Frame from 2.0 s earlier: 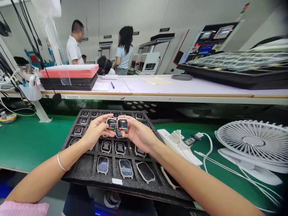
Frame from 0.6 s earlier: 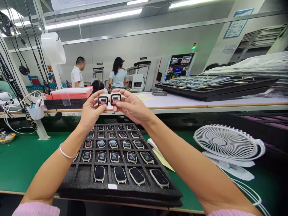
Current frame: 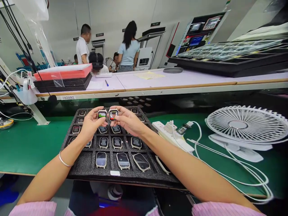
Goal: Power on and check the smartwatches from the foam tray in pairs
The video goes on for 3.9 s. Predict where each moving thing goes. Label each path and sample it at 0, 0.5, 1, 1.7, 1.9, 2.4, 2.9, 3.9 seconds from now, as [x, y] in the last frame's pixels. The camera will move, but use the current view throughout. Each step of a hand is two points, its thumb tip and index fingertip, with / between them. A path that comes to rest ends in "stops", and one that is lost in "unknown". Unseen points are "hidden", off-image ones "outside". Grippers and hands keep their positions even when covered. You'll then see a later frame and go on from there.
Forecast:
silver smartwatch body: [102, 115] [104, 117] [104, 118] [104, 118] [105, 118] [102, 118] [103, 120] [104, 121]
silver smartwatch body: [113, 114] [115, 116] [115, 117] [116, 117] stops
left hand: [108, 118]/[103, 107] [108, 120]/[104, 109] [108, 121]/[104, 111] [108, 119]/[105, 111] [107, 119]/[105, 111] [103, 119]/[101, 111] [100, 117]/[102, 113] [103, 119]/[105, 114]
right hand: [114, 118]/[111, 108] [116, 123]/[112, 111] [116, 119]/[112, 111] [115, 117]/[113, 112] [115, 120]/[113, 112] [117, 117]/[115, 112] [119, 113]/[115, 112] [118, 122]/[115, 112]

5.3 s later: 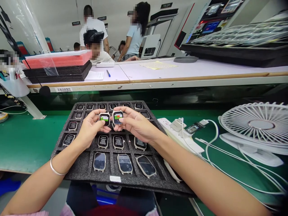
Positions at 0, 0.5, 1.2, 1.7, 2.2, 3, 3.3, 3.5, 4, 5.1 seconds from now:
right hand: [117, 121]/[114, 110] [118, 123]/[115, 111] [118, 117]/[114, 111] [116, 120]/[114, 110] [117, 123]/[115, 109] [117, 124]/[116, 110] [119, 114]/[117, 110] [120, 122]/[117, 110] [119, 121]/[116, 110] [118, 125]/[117, 109]

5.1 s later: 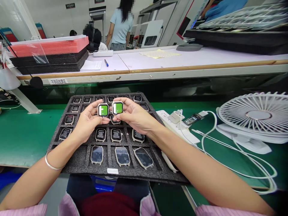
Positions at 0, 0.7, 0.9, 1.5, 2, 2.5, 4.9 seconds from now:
silver smartwatch body: [103, 110] [103, 116] [103, 116] [103, 113] [99, 113] [91, 110] hidden
silver smartwatch body: [118, 107] [121, 111] [122, 111] [120, 109] [120, 110] [114, 110] [79, 155]
silver smartwatch body: [97, 154] [97, 154] [97, 154] [97, 154] [97, 154] [97, 154] [99, 103]
left hand: [105, 118]/[102, 101] [106, 110]/[103, 110] [106, 109]/[104, 109] [103, 115]/[104, 105] [106, 113]/[102, 106] [96, 121]/[92, 106] [100, 104]/[101, 104]
right hand: [115, 118]/[114, 101] [116, 104]/[117, 106] [116, 103]/[118, 107] [115, 112]/[116, 103] [118, 100]/[117, 104] [115, 107]/[112, 103] unknown

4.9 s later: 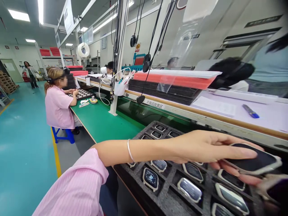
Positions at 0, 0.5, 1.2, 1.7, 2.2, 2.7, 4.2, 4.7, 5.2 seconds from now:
silver smartwatch body: [252, 159] [212, 158] [211, 161] [208, 160] [208, 160] [209, 160] [208, 157] [183, 121] [191, 124]
silver smartwatch body: hidden hidden [236, 181] [238, 181] [239, 180] [239, 181] [236, 180] [241, 182] [246, 187]
left hand: [250, 161]/[261, 164] [223, 177]/[224, 159] [218, 171]/[229, 157] [222, 172]/[228, 158] [226, 173]/[227, 158] [227, 173]/[228, 159] [227, 172]/[231, 156] [200, 128]/[196, 118] [204, 119]/[202, 119]

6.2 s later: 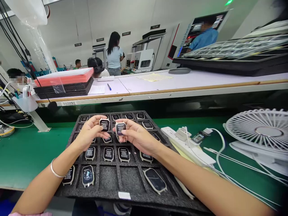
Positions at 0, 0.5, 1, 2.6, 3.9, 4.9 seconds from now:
silver smartwatch body: [104, 125] [108, 134] [107, 135] [111, 139] hidden [108, 145]
silver smartwatch body: [121, 128] [123, 130] [123, 130] [126, 133] [157, 211] [125, 137]
left hand: [105, 127]/[106, 119] [111, 138]/[108, 125] [112, 137]/[107, 126] [113, 140]/[110, 129] unknown
right hand: [119, 131]/[116, 122] [123, 137]/[117, 123] [126, 139]/[119, 123] [126, 139]/[120, 126] outside/[149, 214] [127, 128]/[119, 128]

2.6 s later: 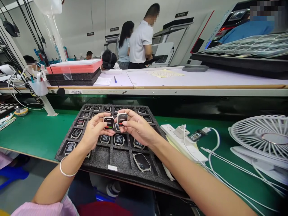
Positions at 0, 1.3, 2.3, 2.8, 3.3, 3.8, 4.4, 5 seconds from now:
silver smartwatch body: [108, 122] hidden [105, 128] stops
silver smartwatch body: [122, 119] [130, 163] [121, 122] [122, 121] [120, 121] stops
right hand: [121, 123]/[119, 113] [130, 176]/[122, 159] [123, 114]/[118, 115] [124, 111]/[118, 115] [121, 113]/[117, 113] [120, 128]/[118, 116] stops

